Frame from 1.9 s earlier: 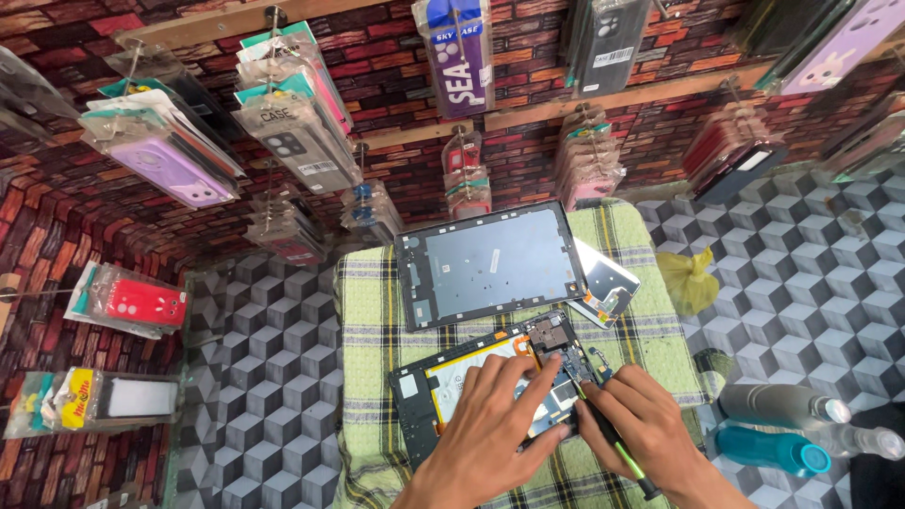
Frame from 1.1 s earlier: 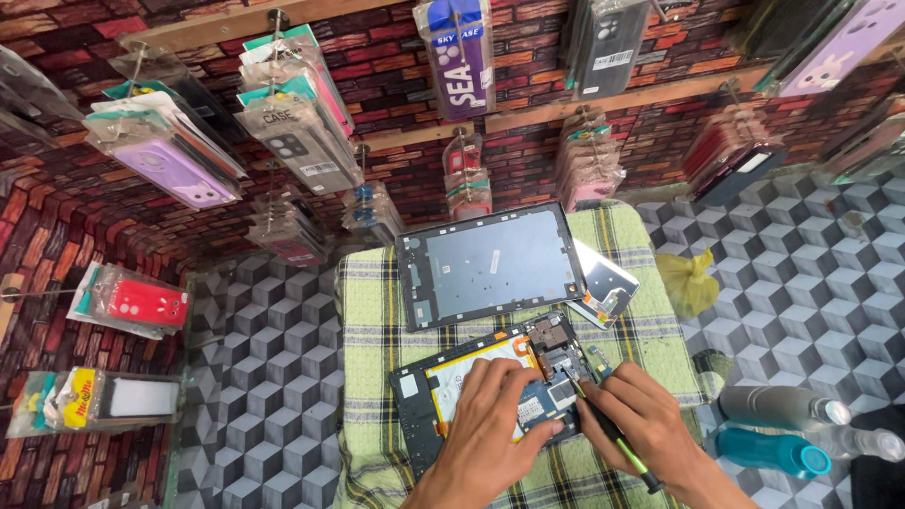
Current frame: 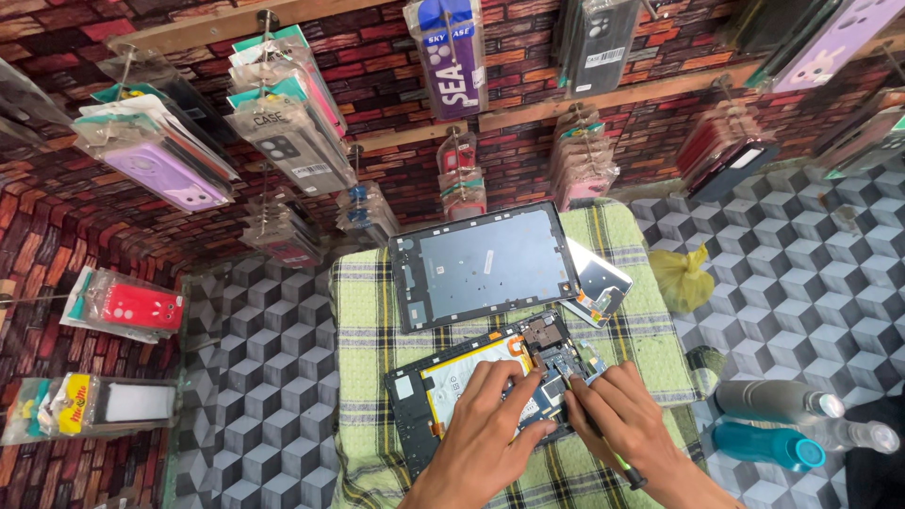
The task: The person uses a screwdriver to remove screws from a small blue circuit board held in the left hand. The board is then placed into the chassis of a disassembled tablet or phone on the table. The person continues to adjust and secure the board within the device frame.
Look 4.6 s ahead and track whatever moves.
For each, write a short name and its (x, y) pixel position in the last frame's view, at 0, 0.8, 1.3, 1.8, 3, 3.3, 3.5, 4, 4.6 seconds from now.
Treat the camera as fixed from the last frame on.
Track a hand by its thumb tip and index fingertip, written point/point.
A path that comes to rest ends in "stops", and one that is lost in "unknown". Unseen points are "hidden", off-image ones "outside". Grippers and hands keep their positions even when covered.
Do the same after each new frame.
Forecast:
green and black screwdriver: (604, 437) (603, 432) (609, 428) (613, 417) (605, 429) stops
right hand: (568, 390)/(570, 377) (572, 386)/(570, 381) (571, 400)/(565, 381) (585, 401)/(580, 373) (575, 407)/(578, 380) (578, 400)/(581, 381) (580, 395)/(578, 378) (575, 404)/(574, 374) (577, 395)/(573, 371)

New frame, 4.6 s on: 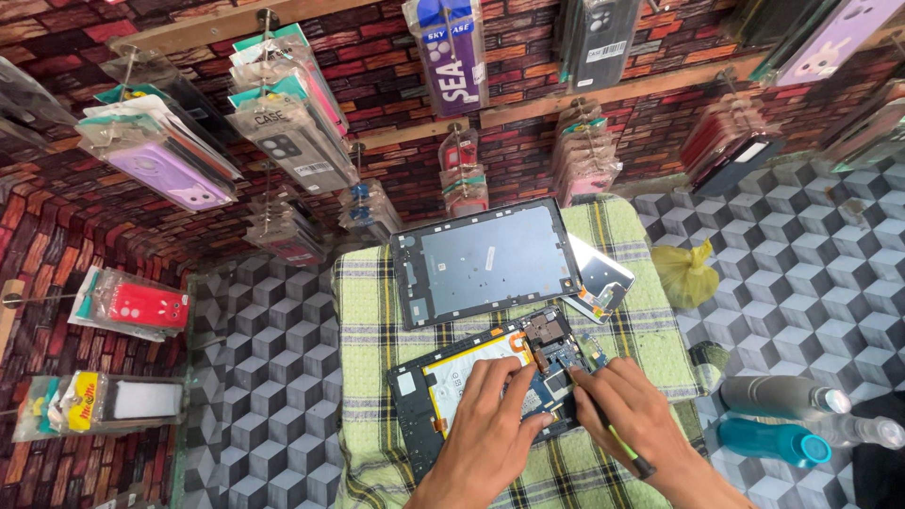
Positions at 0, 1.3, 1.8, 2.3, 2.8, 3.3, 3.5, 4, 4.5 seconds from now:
green and black screwdriver: (607, 423) (638, 404) (635, 403) (636, 404) (631, 403) stops
right hand: (577, 392)/(573, 368) (611, 372)/(595, 366) (608, 375)/(593, 366) (607, 376)/(594, 369) (603, 381)/(589, 368) (591, 391)/(584, 378) (595, 387)/(588, 372) stops

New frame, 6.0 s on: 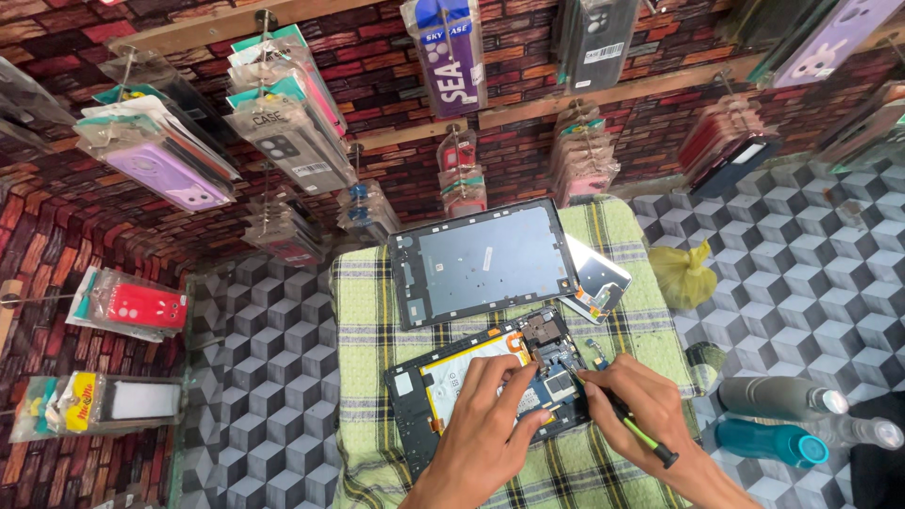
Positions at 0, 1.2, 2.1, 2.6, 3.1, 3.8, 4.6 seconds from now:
green and black screwdriver: (621, 416) (600, 427) (626, 409) (628, 403) (624, 397) (630, 389) (624, 382)
right hand: (589, 388)/(585, 373) (573, 391)/(569, 374) (593, 385)/(588, 369) (594, 380)/(586, 367) (589, 380)/(583, 365) (596, 372)/(588, 359) (588, 369)/(584, 361)

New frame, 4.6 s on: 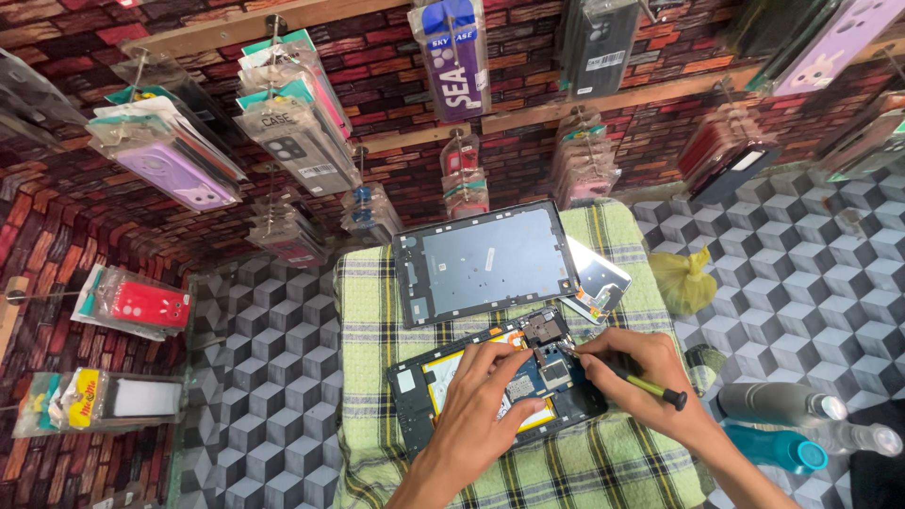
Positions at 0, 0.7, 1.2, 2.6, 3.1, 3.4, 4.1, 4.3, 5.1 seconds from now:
green and black screwdriver: (625, 376) (633, 376) (631, 376) (626, 386) (624, 377) (624, 380) (626, 379) (626, 381) (616, 393)

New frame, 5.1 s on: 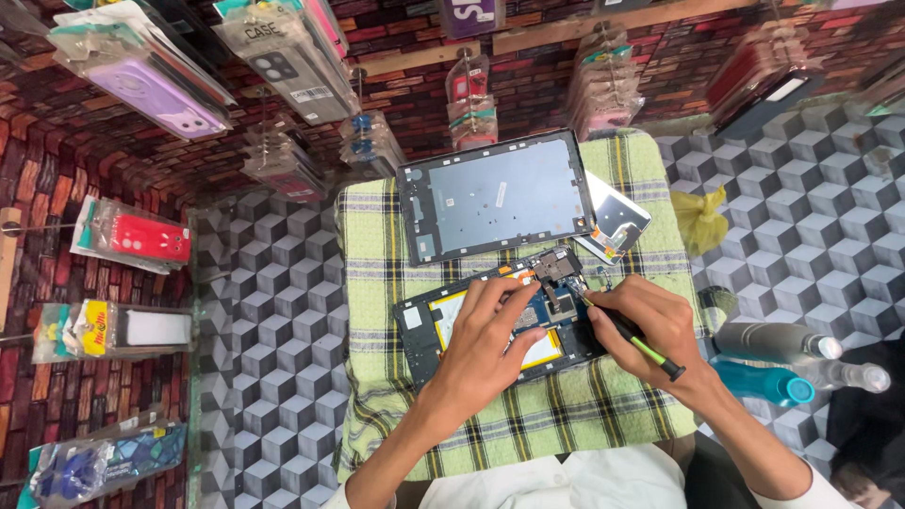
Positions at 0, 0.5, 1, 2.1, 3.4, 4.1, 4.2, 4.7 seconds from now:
green and black screwdriver: (628, 335) (626, 335) (613, 352) (636, 339) (634, 335) (628, 343) (626, 340) (616, 350)
right hand: (595, 312)/(591, 295) (593, 312)/(592, 296) (584, 309)/(583, 301) (609, 299)/(610, 295) (602, 310)/(608, 306) (596, 312)/(600, 310) stops

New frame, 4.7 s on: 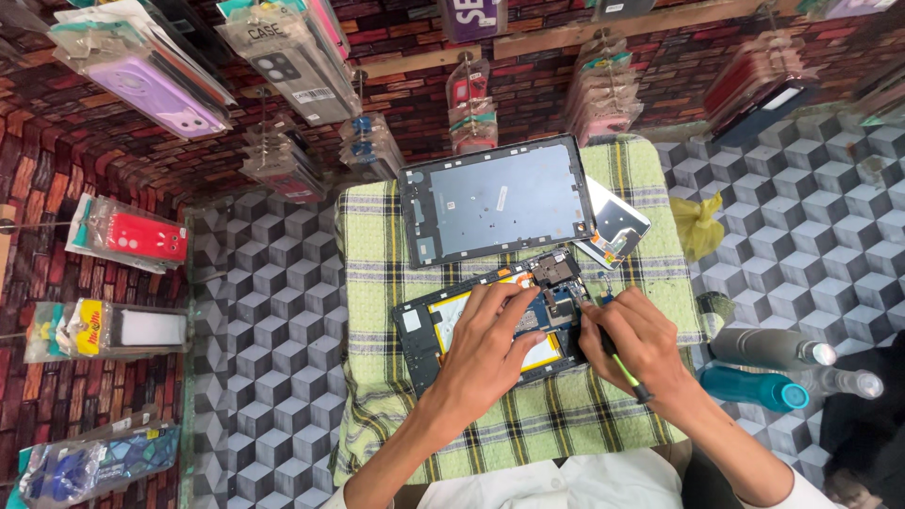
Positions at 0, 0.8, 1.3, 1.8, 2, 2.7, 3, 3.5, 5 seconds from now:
green and black screwdriver: (612, 352) (624, 349) (619, 348) (616, 347) (615, 348) (628, 342) stops
right hand: (589, 317)/(590, 314) (598, 312)/(602, 313) (587, 316)/(594, 316) (584, 322)/(587, 311) (583, 324)/(586, 315) (597, 313)/(608, 315) stops

